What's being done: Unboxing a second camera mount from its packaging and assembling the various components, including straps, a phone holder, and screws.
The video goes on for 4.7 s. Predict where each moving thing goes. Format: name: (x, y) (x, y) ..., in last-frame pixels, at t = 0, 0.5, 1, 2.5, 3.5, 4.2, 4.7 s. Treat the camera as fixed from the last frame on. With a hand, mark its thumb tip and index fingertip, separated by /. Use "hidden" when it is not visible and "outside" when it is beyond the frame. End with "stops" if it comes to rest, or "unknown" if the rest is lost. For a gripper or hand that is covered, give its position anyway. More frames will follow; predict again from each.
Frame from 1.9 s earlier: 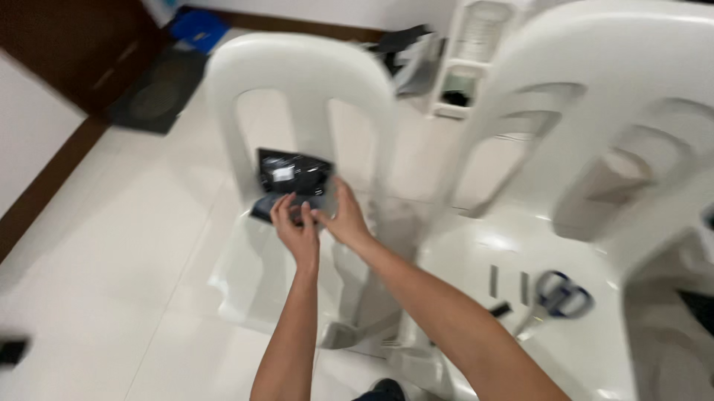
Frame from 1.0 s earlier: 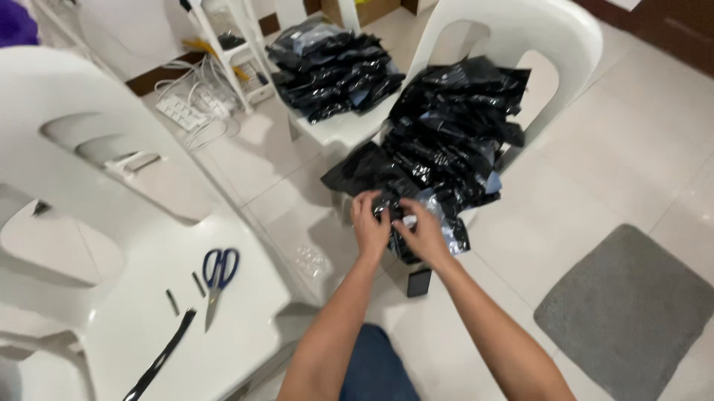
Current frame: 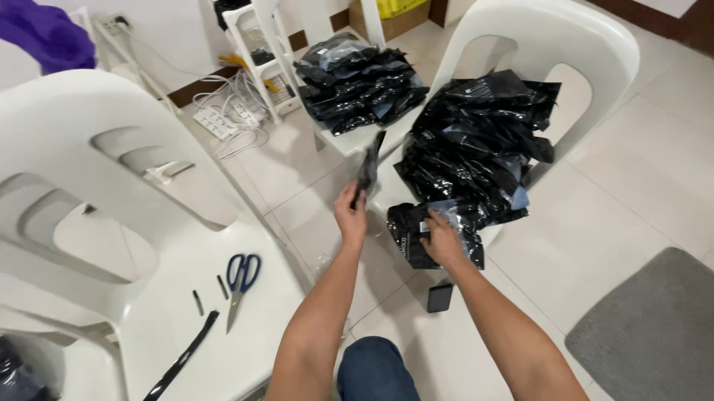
black CAMOLO pouch: (369, 167) (283, 225) (64, 381) outside outside outside outside
blue-handled scissors: (239, 285) (239, 285) hidden (274, 298) (240, 322) (242, 309) (233, 374)
left hand: (361, 191)/(357, 179) (264, 269)/(266, 253) outside/(234, 353) (139, 382)/(94, 380) (163, 353)/(125, 355) (185, 362)/(147, 350) (144, 357)/(86, 350)
right hand: (422, 240)/(425, 220) (369, 233)/(370, 203) (198, 311)/(186, 317) (283, 299)/(288, 289) (203, 348)/(220, 332) (202, 344)/(208, 322) (219, 398)/(225, 381)

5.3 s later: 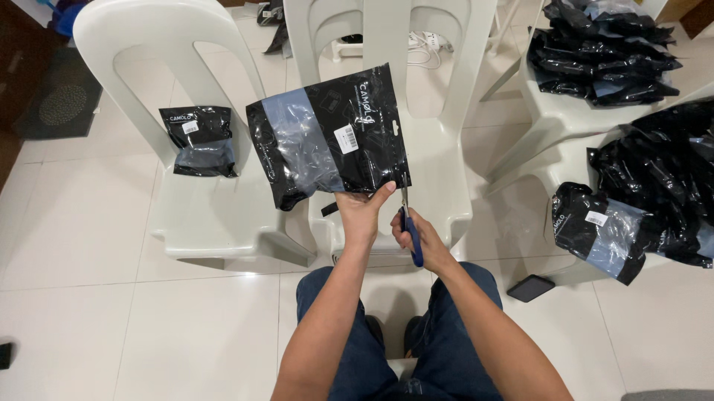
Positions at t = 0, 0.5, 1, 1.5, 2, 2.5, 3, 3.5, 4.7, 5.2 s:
black CAMOLO pouch: (329, 137) (328, 137) (328, 134) (331, 134) (335, 142) (336, 151) (337, 158) (341, 166) (322, 186) (318, 177)
blue-handled scissors: (408, 223) (406, 217) (406, 211) (405, 206) (408, 200) (407, 200) (409, 194) (409, 185) (421, 137) (385, 146)
left hand: (395, 182)/(359, 154) (396, 179)/(366, 155) (395, 176)/(370, 153) (397, 177)/(373, 155) (399, 187)/(372, 163) (398, 195)/(376, 173) (403, 203)/(378, 178) (404, 210)/(380, 185) (360, 238)/(339, 211) (352, 227)/(336, 202)
right hand: (397, 231)/(392, 226) (393, 225)/(393, 223) (396, 214)/(397, 226) (396, 208)/(396, 222) (397, 196)/(397, 213) (393, 193)/(396, 214) (394, 182)/(399, 203) (394, 170)/(402, 192) (424, 147)/(437, 144) (388, 159)/(395, 155)

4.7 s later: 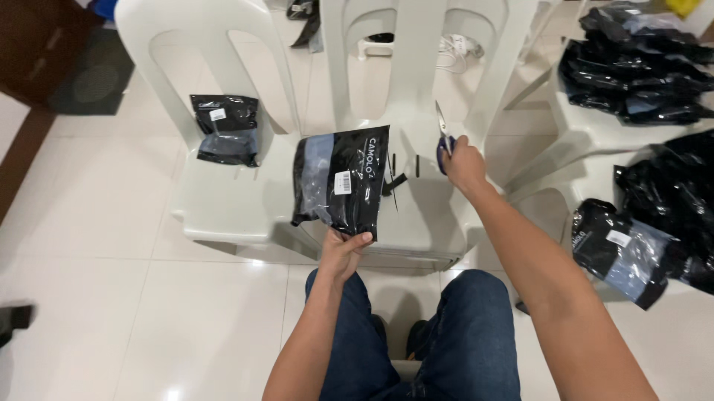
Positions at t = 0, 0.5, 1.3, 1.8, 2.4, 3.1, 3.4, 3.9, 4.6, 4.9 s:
black CAMOLO pouch: (341, 182) (339, 172) (364, 163) (400, 169) (413, 164) (422, 169) (423, 170) (443, 164) (427, 167) (424, 166)
blue-handled scissors: (445, 140) (409, 142) (456, 157) stops
black plastic strip: (396, 183) (396, 183) (493, 180) (547, 178) hidden hidden hidden hidden hidden hidden
black plastic strip: (390, 187) (390, 187) (482, 186) (538, 186) (526, 260) stops
left hand: (375, 236)/(356, 208) (367, 224)/(353, 198) (396, 218)/(375, 188) (420, 227)/(405, 196) (432, 232)/(421, 243) (432, 196)/(420, 183) (426, 186)/(420, 184) (417, 185)/(414, 191) (393, 165)/(387, 172) (417, 174)/(417, 154)
right hand: (446, 151)/(459, 149) (409, 160)/(415, 157) (402, 217)/(400, 217) (540, 205)/(543, 205) (440, 176)/(439, 178) (422, 173)/(426, 177) (420, 175)/(423, 181) (433, 179)/(435, 187) (446, 185)/(450, 189) (433, 177)/(440, 166)

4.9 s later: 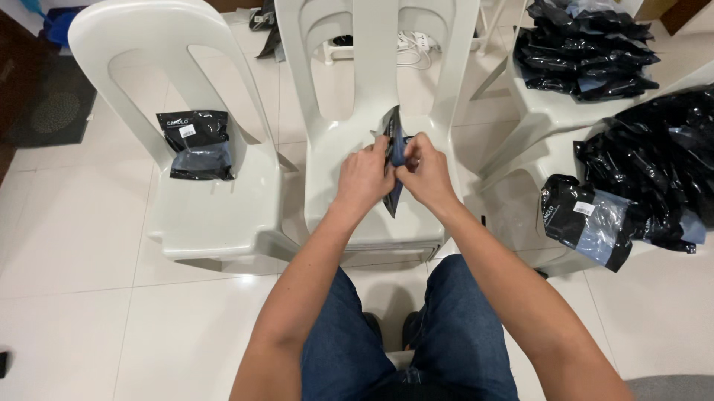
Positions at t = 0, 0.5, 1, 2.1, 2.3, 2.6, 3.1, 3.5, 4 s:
black CAMOLO pouch: (393, 159) (388, 162) (379, 149) (365, 146) (362, 139) (385, 135) (361, 115) (363, 127) (359, 140)
clear zip bag: hidden hidden hidden (425, 193) (410, 201) (409, 214) (413, 205) stops
left hand: (386, 168)/(384, 148) (354, 158)/(354, 138) (336, 147)/(354, 153) (340, 119)/(334, 149) (343, 112)/(326, 137) (384, 109)/(359, 124) (328, 86)/(323, 115) (318, 159)/(339, 155) (381, 193)/(374, 179)
right hand: (402, 168)/(407, 157) (436, 151)/(414, 143) (438, 142)/(421, 136) (424, 177)/(416, 176) (405, 189)/(406, 174) (404, 204)/(393, 189) (403, 196)/(405, 172) (405, 154)/(402, 151) (412, 144)/(408, 164)

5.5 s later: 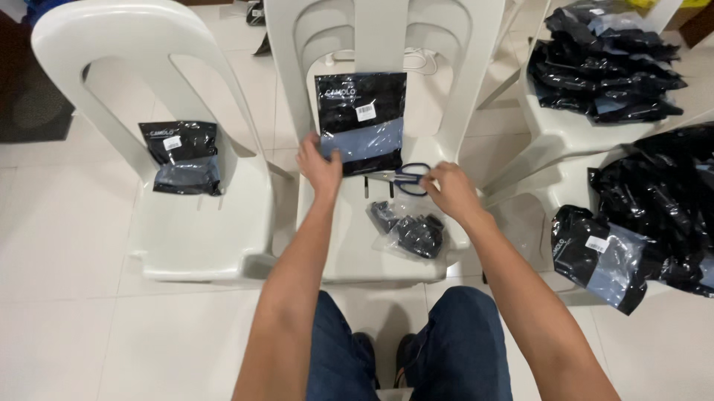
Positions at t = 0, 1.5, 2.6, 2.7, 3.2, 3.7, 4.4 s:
clear zip bag: (416, 235) (399, 202) (385, 202) (395, 207) (387, 202) (389, 201) (386, 179)
left hand: (336, 152)/(317, 137) (401, 204)/(399, 200) (395, 206)/(389, 209) (398, 207)/(397, 207) (391, 203)/(386, 207) (389, 207)/(387, 208) (356, 176)/(362, 170)
right hand: (424, 182)/(424, 181) (390, 220)/(400, 214) (395, 207)/(400, 201) (401, 211)/(403, 208) (396, 202)/(400, 210) (392, 206)/(401, 179) (410, 185)/(414, 196)

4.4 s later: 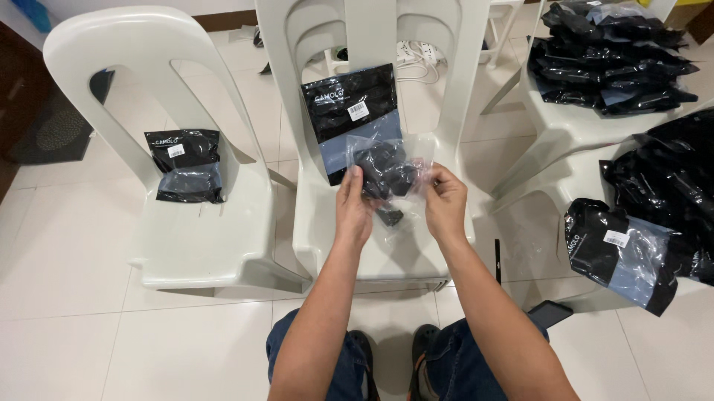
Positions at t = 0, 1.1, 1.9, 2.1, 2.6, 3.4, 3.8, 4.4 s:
clear zip bag: (388, 168) (367, 170) (350, 151) (369, 156) (325, 159) (361, 173) (308, 152) (472, 146)
black strap mount: (386, 170) (404, 182) (411, 199) (395, 218) (339, 222) (354, 231) stops
small black mount piece: hidden hidden (357, 160) (375, 163) (321, 169) (387, 201) (356, 210) hidden
left hand: (358, 167)/(364, 163) (337, 153)/(346, 145) (348, 157)/(332, 158) (363, 165)/(350, 159) (311, 167)/(310, 161) (362, 179)/(347, 168) (292, 161)/(297, 165) (385, 199)/(380, 179)
right hand: (414, 173)/(418, 184) (422, 176)/(421, 179) (425, 176)/(415, 171) (409, 183)/(397, 189) (326, 248)/(328, 226) (394, 184)/(384, 185) (350, 214)/(347, 201) (486, 160)/(490, 153)

